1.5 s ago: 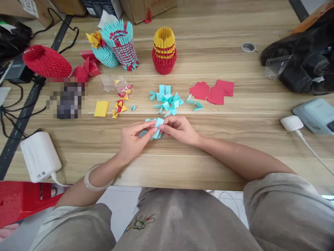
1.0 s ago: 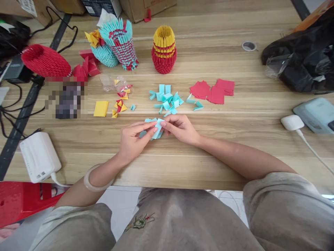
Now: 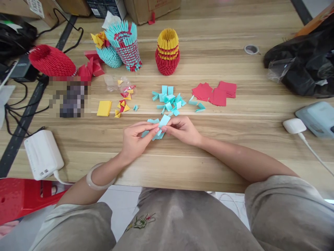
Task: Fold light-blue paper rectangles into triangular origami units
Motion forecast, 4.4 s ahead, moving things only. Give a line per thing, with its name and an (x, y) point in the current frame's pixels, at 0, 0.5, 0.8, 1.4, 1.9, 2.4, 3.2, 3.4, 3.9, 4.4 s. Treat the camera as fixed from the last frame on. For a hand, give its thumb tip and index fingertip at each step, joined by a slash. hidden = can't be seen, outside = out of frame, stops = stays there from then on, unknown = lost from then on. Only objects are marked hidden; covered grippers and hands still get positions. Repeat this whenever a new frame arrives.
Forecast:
light-blue paper piece: (163, 124) (162, 130) (155, 128) (159, 130) (159, 135) (158, 129) (165, 117) (169, 117) stops
left hand: (159, 130)/(160, 126) (162, 135)/(160, 118) (156, 129)/(154, 120) (155, 129)/(157, 130) (160, 132)/(157, 132) (160, 132)/(159, 129) (156, 128)/(153, 120) (157, 138)/(155, 123) (156, 132)/(156, 124) (150, 125)/(153, 119)
right hand: (162, 129)/(164, 134) (159, 138)/(163, 141) (164, 127)/(165, 130) (164, 132)/(163, 134) (162, 136)/(159, 134) (164, 129)/(162, 129) (169, 117)/(173, 121) (172, 108)/(181, 116) (173, 109)/(181, 124) (171, 110)/(180, 124)

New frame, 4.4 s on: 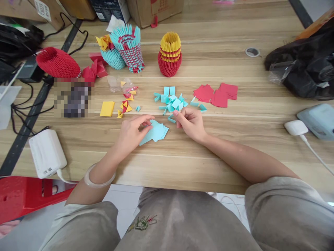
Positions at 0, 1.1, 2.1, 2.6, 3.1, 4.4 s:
light-blue paper piece: (148, 135) (158, 129) (165, 127) (164, 130) stops
left hand: (152, 126)/(155, 119) (155, 125)/(151, 122) (165, 138)/(164, 126) (163, 133)/(163, 126) (161, 132)/(163, 126) (160, 132)/(163, 125)
right hand: (174, 111)/(182, 125) (164, 134)/(166, 136) (163, 135)/(170, 132) (165, 129)/(169, 133) (164, 130)/(167, 135) (163, 132)/(167, 138)

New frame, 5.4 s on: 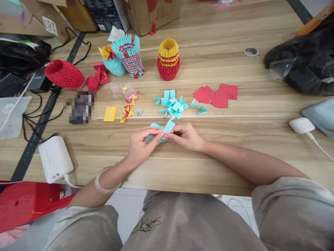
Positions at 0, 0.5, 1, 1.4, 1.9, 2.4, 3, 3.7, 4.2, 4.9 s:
light-blue paper piece: (169, 128) (158, 128) (162, 131) (162, 136) (164, 137) (163, 133) (164, 133) (165, 133) (164, 134) (178, 108)
left hand: (162, 136)/(164, 133) (164, 135)/(158, 119) (160, 133)/(158, 132) (159, 133)/(158, 135) (163, 135)/(162, 135) (164, 137)/(164, 135) (163, 137)/(164, 136) (164, 137)/(164, 137) (163, 137)/(163, 139) (152, 141)/(150, 130)
right hand: (163, 138)/(166, 141) (165, 132)/(166, 136) (167, 129)/(167, 132) (166, 140)/(164, 140) (165, 137)/(164, 135) (168, 133)/(167, 132) (167, 134)/(165, 133) (167, 133)/(164, 131) (168, 134)/(166, 135) (178, 109)/(182, 124)

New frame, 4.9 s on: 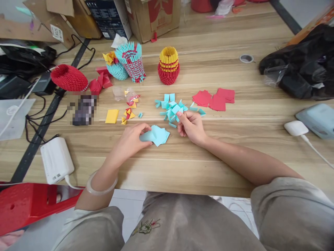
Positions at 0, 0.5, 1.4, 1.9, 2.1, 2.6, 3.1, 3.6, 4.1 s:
light-blue paper piece: (148, 135) (150, 125) (164, 137) (164, 138) (164, 138) (166, 131) (164, 130) (162, 133) (164, 137)
left hand: (152, 143)/(151, 132) (151, 130)/(150, 130) (166, 138)/(164, 134) (165, 137)/(164, 133) (165, 137)/(165, 133) (165, 136)/(163, 133) (164, 135)/(159, 124) (161, 135)/(162, 137) (161, 135)/(163, 137)
right hand: (178, 111)/(182, 125) (172, 120)/(178, 131) (165, 136)/(166, 141) (166, 133)/(167, 142) (166, 132)/(168, 142) (165, 134)/(168, 140) (164, 138)/(167, 143) (167, 133)/(166, 135) (166, 138)/(162, 137)

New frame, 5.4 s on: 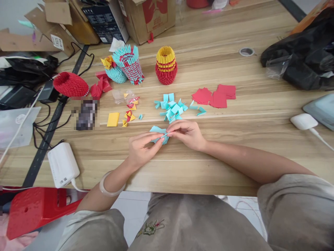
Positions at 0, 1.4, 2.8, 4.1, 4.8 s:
light-blue paper piece: (164, 135) (183, 109) (192, 109) stops
light-blue paper piece: hidden (157, 136) (163, 129) (166, 134) (166, 136)
left hand: (163, 139)/(166, 137) (157, 143)/(158, 136) (159, 134)/(160, 129) (165, 139)/(165, 131) (164, 138)/(165, 132)
right hand: (168, 136)/(168, 135) (180, 108)/(189, 120) (166, 135)/(168, 138) (165, 134)/(170, 136) (166, 131)/(171, 136)

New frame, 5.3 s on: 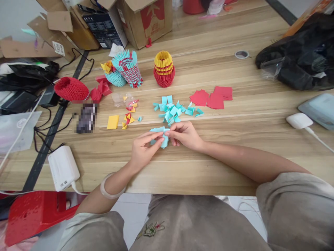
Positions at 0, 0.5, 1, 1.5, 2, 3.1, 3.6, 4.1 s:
light-blue paper piece: (165, 137) (164, 137) (163, 135) (158, 135) (162, 139) stops
left hand: (163, 140)/(165, 133) (162, 138)/(164, 133) (162, 137)/(162, 132) (159, 137)/(157, 127) (160, 138)/(160, 142) (163, 141)/(162, 136) stops
right hand: (164, 133)/(169, 138) (164, 133)/(169, 140) (161, 141)/(169, 144) (164, 134)/(166, 137) (165, 139)/(167, 143) stops

